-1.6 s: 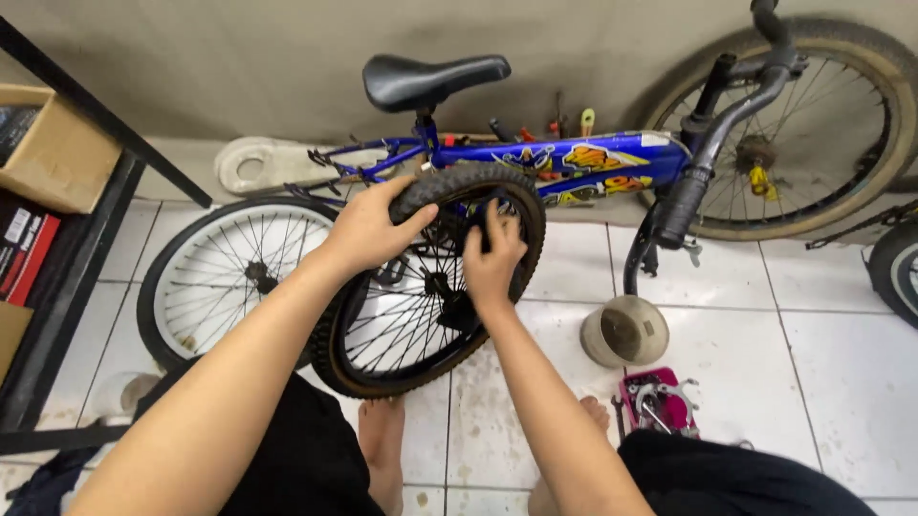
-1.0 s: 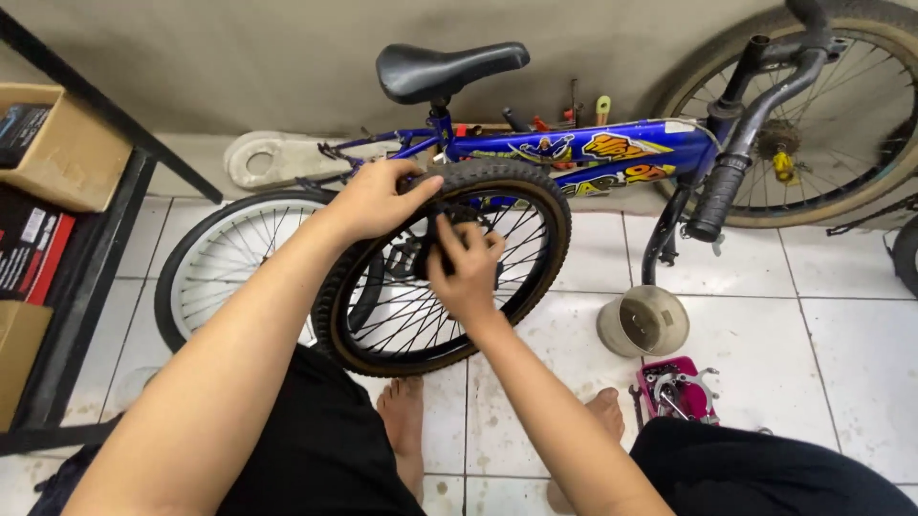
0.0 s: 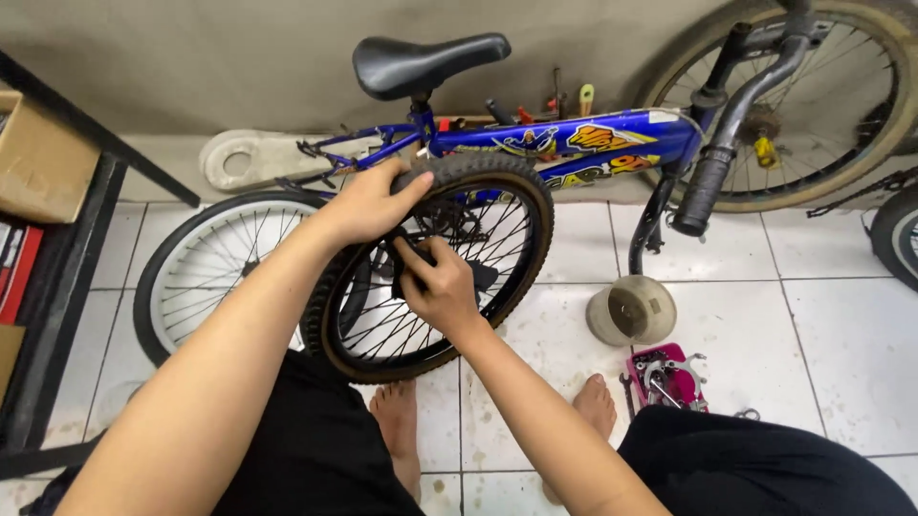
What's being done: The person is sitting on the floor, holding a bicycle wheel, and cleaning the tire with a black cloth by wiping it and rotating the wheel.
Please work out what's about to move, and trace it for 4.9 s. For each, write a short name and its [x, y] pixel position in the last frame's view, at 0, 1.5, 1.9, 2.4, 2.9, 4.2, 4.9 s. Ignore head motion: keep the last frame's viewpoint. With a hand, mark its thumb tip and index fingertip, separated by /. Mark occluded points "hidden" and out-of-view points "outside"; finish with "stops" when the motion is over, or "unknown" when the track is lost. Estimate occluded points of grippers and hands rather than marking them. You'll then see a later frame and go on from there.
black bicycle wheel with knobby brown-wall tire: [429, 267] [440, 286] [427, 276] [416, 271] [413, 267] [438, 284] [431, 275]
black cleaning cloth: [438, 272] [490, 252] [481, 235] [502, 242] [512, 314] [493, 363] [495, 363]
left hand: [430, 180]/[412, 184] [452, 189]/[429, 199] [431, 237]/[410, 185] [407, 223]/[389, 175] [404, 204]/[383, 170] [468, 238]/[460, 201] [451, 219]/[444, 181]
right hand: [411, 266]/[392, 242] [476, 234]/[494, 199] [463, 232]/[480, 194] [510, 244]/[517, 215] [488, 316]/[497, 294] [481, 384]/[476, 343] [475, 368]/[470, 335]

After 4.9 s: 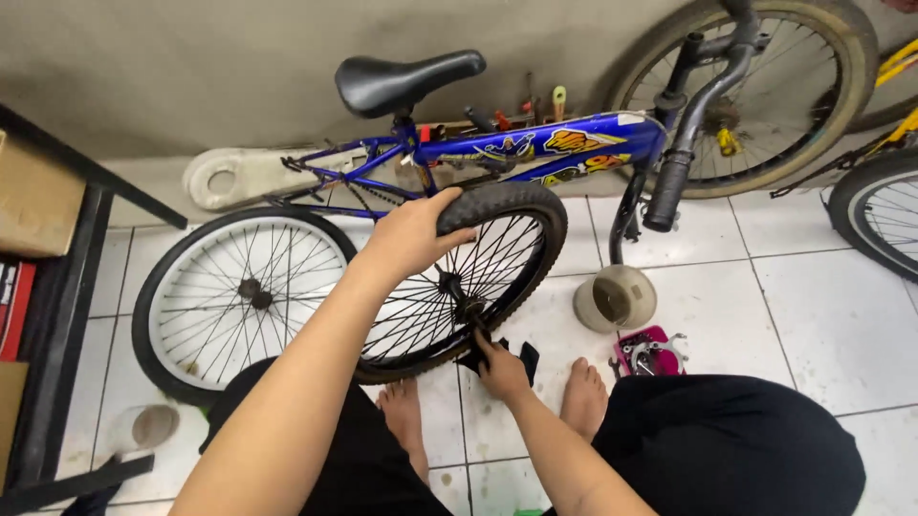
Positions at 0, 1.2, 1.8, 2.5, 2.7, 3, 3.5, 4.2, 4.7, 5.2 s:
black bicycle wheel with knobby brown-wall tire: [450, 284] [447, 279] [452, 283] [437, 278] [443, 277] [452, 271] stops
black cleaning cloth: [502, 360] [502, 354] [498, 361] [484, 354] [492, 353] [490, 354] [475, 349] [479, 343] [485, 352] [483, 344]
left hand: [468, 231]/[457, 194] [464, 233]/[455, 194] [478, 244]/[467, 202] [467, 238]/[475, 195] [462, 239]/[472, 184] [478, 239]/[480, 205] [469, 238]/[469, 185] [468, 222]/[464, 176] [455, 224]/[457, 179] [460, 230]/[465, 182]
right hand: [484, 365]/[476, 334] [456, 355]/[453, 327] [450, 375]/[443, 336] [482, 362]/[478, 324] [475, 355]/[475, 315] [467, 346]/[462, 318] [462, 345]/[459, 312] [470, 323]/[477, 315] [490, 346]/[486, 316] [479, 313]/[481, 295]

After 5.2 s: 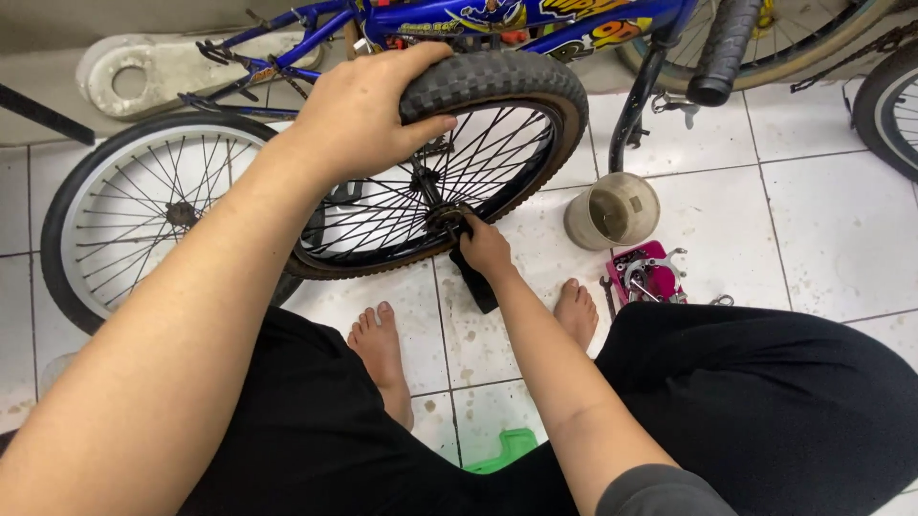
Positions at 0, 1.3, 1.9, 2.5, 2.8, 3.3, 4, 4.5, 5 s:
black bicycle wheel with knobby brown-wall tire: [432, 171] [455, 189] [463, 214] [463, 230] [466, 241] [458, 199] [440, 181] [433, 179] [419, 166]
black cleaning cloth: [472, 269] [530, 199] [525, 145] [510, 182] [515, 182] [524, 183] [480, 220] [483, 201] [486, 205]
left hand: [441, 121]/[444, 52] [481, 134]/[476, 75] [477, 164]/[470, 112] [476, 185]/[456, 139] [466, 202]/[431, 163] [368, 233]/[339, 231] [365, 226]/[350, 243] [407, 154]/[350, 121] [385, 113]/[343, 118]
right hand: [466, 237]/[467, 217] [537, 200]/[554, 179] [503, 165]/[555, 132] [490, 192]/[537, 164] [492, 186]/[540, 158] [510, 194]/[539, 156] [503, 228]/[493, 211] [471, 214]/[473, 195] [501, 190]/[485, 197]

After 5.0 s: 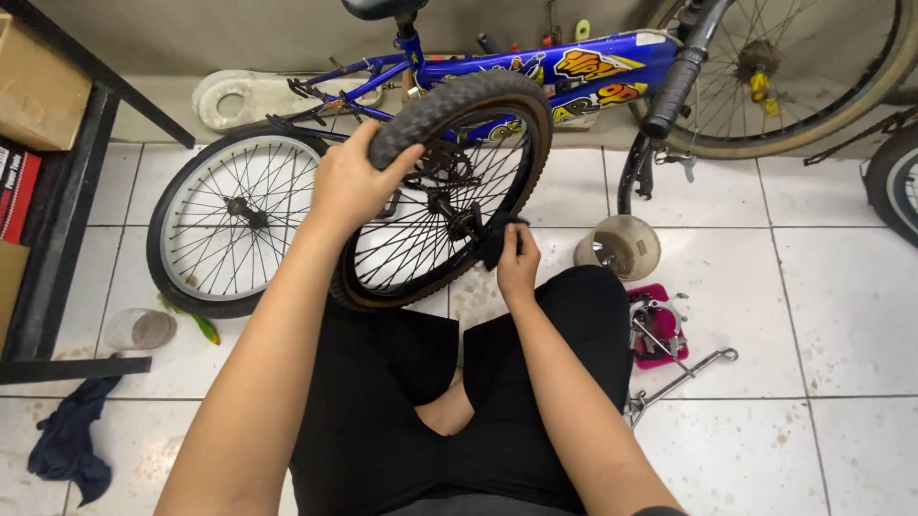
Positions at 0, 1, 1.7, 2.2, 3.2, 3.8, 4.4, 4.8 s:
black bicycle wheel with knobby brown-wall tire: [442, 193] [433, 247] [417, 249] [416, 251] [412, 254] [418, 256] [415, 261] [413, 253]
black cleaning cloth: [498, 238] [544, 258] [550, 228] [378, 301] [415, 230] [416, 221] [485, 259] [516, 296]
left hand: [420, 148]/[388, 149] [398, 261]/[375, 241] [338, 264]/[331, 266] [311, 271]/[334, 272] [325, 275]/[336, 296] [328, 280]/[336, 295] [325, 280]/[336, 292] [323, 273]/[331, 273]
right hand: [512, 227]/[498, 232] [593, 223]/[587, 224] [558, 215]/[554, 219] [369, 331]/[366, 328] [403, 205]/[401, 176] [408, 210]/[395, 181] [499, 246]/[507, 223] [503, 314]/[512, 295]

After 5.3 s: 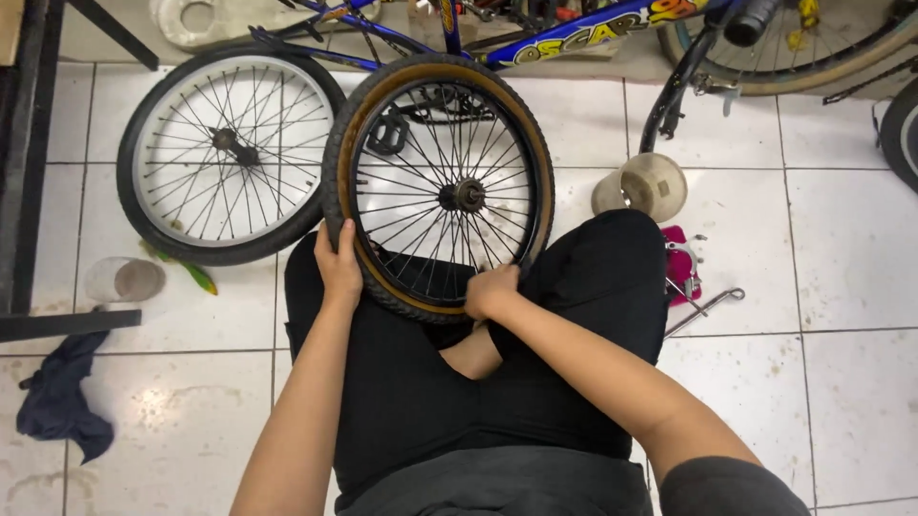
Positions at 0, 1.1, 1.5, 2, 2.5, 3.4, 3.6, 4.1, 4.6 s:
black bicycle wheel with knobby brown-wall tire: [439, 188] [445, 185] [444, 178] [440, 183] [445, 190] [454, 211] [461, 217] [463, 213] [460, 206]
black cleaning cloth: [483, 298] [473, 305] [472, 294] [416, 286] [430, 281] [490, 230] [493, 235] [495, 224] [489, 221]
left hand: [353, 220]/[348, 216] [359, 218]/[362, 231] [359, 217]/[362, 212] [357, 223]/[364, 224] [362, 221]/[369, 236] [364, 234]/[380, 248] [369, 237]/[384, 251] [367, 230]/[381, 241] [377, 224]/[380, 238]
right hand: [474, 300]/[489, 288] [461, 306]/[473, 316] [486, 292]/[490, 289] [414, 311]/[425, 309] [442, 303]/[448, 292] [481, 251]/[490, 219] [488, 260]/[491, 230] [488, 250]/[498, 218] [480, 246]/[495, 207]

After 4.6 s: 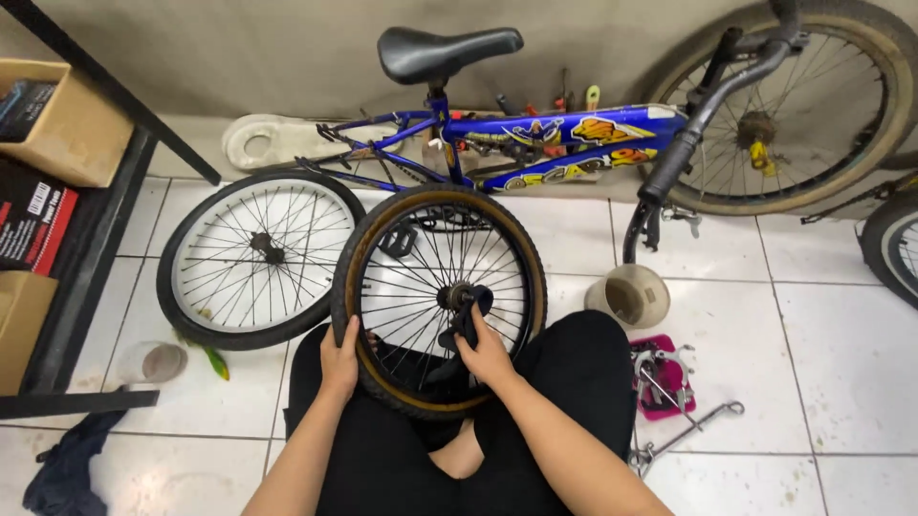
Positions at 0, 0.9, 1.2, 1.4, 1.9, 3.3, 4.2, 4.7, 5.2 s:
black bicycle wheel with knobby brown-wall tire: [440, 301] [459, 291] [473, 275] [479, 259] [470, 235] stops
black cleaning cloth: [468, 315] [489, 311] [496, 300] [473, 307] [461, 302] [493, 281] [479, 312] [496, 287] [541, 233]
left hand: [365, 314]/[367, 326] [419, 325]/[405, 325] [455, 287]/[436, 281] [474, 253]/[459, 220] [488, 200]/[474, 165] [464, 211]/[439, 193] [467, 213]/[441, 197] [473, 213]/[439, 195] [443, 186]/[438, 191]
right hand: [458, 337]/[474, 302] [494, 313]/[503, 290] [500, 303]/[507, 294] [490, 292]/[498, 295] [486, 284]/[477, 294] [489, 283]/[488, 286] [495, 269]/[492, 287] [502, 279]/[490, 291] [544, 230]/[536, 221]

